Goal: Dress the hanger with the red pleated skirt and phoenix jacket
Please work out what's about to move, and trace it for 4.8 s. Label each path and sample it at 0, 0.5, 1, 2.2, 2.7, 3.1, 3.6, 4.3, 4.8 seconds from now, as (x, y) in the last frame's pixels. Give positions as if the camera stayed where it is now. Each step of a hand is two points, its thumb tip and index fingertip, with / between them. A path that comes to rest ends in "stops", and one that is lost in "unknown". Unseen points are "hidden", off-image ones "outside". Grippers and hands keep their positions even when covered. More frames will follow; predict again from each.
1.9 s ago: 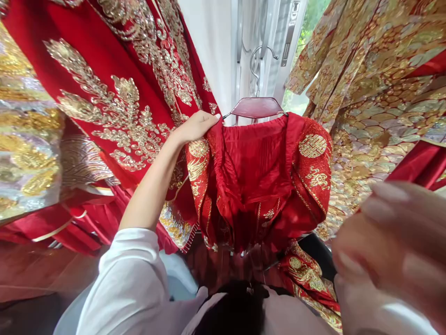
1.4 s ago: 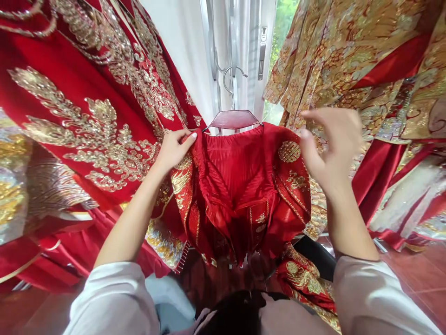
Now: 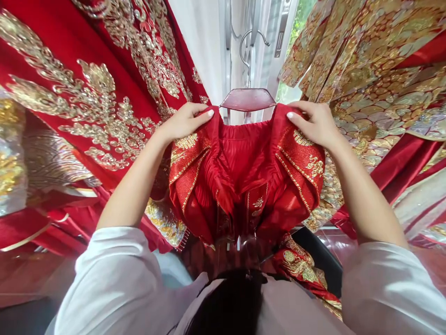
red pleated skirt: (245, 181) (244, 177) (249, 169) (242, 161) (245, 159) (246, 157) (246, 156) (248, 161) (247, 164)
left hand: (213, 111)/(205, 123) (208, 131)/(200, 122) (235, 187)/(229, 194) (237, 206)/(239, 207) (240, 228)/(244, 229) (242, 230)/(244, 232) (242, 225)/(245, 226) (241, 215)/(245, 220) (241, 204)/(243, 206)
right hand: (285, 115)/(281, 114) (301, 131)/(299, 120) (253, 187)/(263, 197) (257, 191)/(259, 198) (242, 233)/(241, 230) (240, 227)/(243, 236) (243, 211)/(242, 219) (241, 205)/(241, 214) (241, 200)/(242, 208)

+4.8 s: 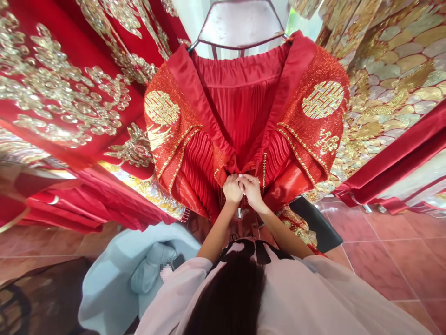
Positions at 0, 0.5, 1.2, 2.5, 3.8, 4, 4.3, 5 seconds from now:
red pleated skirt: (244, 135) (245, 140) (243, 141) (243, 140) (243, 139) (245, 141) (244, 147) (244, 157)
right hand: (238, 176)/(239, 184) (245, 160)/(243, 169) (239, 166)/(240, 174) (239, 182)/(241, 186) (240, 186)/(244, 192) (240, 186)/(243, 190) (279, 160)/(271, 153) (258, 123)/(252, 120)

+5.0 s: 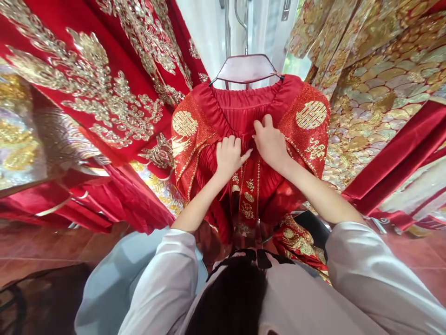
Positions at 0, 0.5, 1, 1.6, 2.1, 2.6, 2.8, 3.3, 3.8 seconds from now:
red pleated skirt: (247, 163) (247, 159) (247, 153) (246, 159) (249, 158) (249, 156) (247, 155) (247, 152) (245, 143)
left hand: (247, 149)/(238, 144) (239, 134)/(234, 137) (201, 114)/(197, 117) (246, 101)/(238, 107) (239, 115)/(237, 115) (226, 106)/(222, 112) (223, 110)/(218, 117) (206, 85)/(198, 96) (200, 94)/(196, 113)
right hand: (260, 135)/(255, 132) (255, 133)/(255, 135) (290, 110)/(286, 109) (248, 104)/(243, 105) (247, 112)/(245, 114) (260, 99)/(262, 107) (265, 101)/(269, 108) (304, 82)/(318, 101) (304, 79)/(306, 96)

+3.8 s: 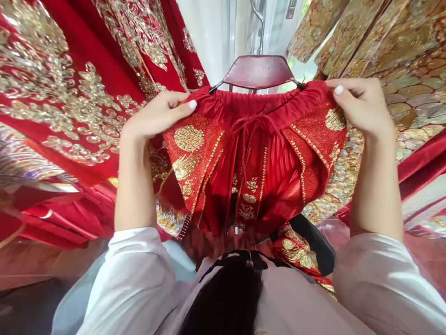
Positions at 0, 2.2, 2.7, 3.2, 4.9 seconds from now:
red pleated skirt: (252, 158) (252, 147) stops
red jacket with gold phoenix embroidery: (296, 251) (316, 282) (317, 297) (236, 244) (218, 174)
left hand: (201, 101)/(194, 120) (312, 271)/(313, 263) outside (180, 232)/(181, 217) unknown
right hand: (325, 89)/(320, 108) (310, 242)/(298, 223) (303, 246)/(288, 255) (260, 205)/(277, 207) (250, 98)/(242, 111)

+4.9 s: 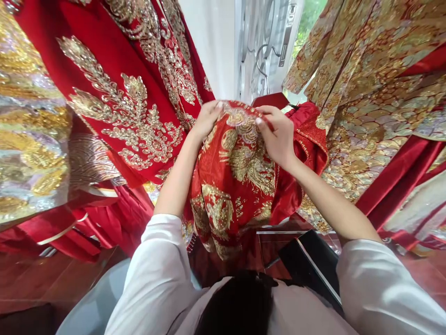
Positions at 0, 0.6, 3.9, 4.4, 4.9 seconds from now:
red jacket with gold phoenix embroidery: (233, 177) (234, 182) (214, 151) (218, 151) (221, 152)
right hand: (257, 122)/(251, 130) (253, 137)/(255, 149) (279, 103)/(281, 105) (296, 120)/(293, 121) (302, 125)/(304, 132)

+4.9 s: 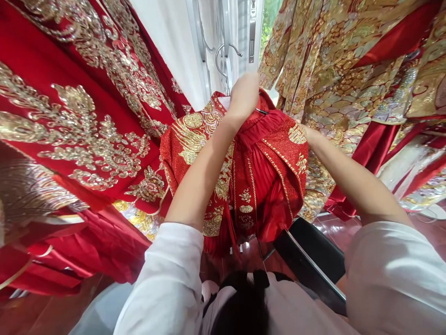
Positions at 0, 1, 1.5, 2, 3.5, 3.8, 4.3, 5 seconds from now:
red jacket with gold phoenix embroidery: (199, 158) (209, 157) (221, 158) (228, 172) (235, 174) (236, 172) (236, 167) (235, 158)
left hand: (250, 91)/(258, 90) (262, 88)/(261, 83) (282, 134)/(293, 115) (248, 172)/(259, 167) (192, 139)/(192, 139) (194, 142)/(186, 140) (224, 197)/(214, 187) (239, 201)/(239, 194)
right hand: (276, 121)/(279, 129) (304, 119)/(311, 127) (351, 86)/(359, 100) (257, 173)/(249, 152) (286, 127)/(278, 127) (281, 140)/(283, 131) (258, 192)/(265, 181) (237, 188)/(240, 188)

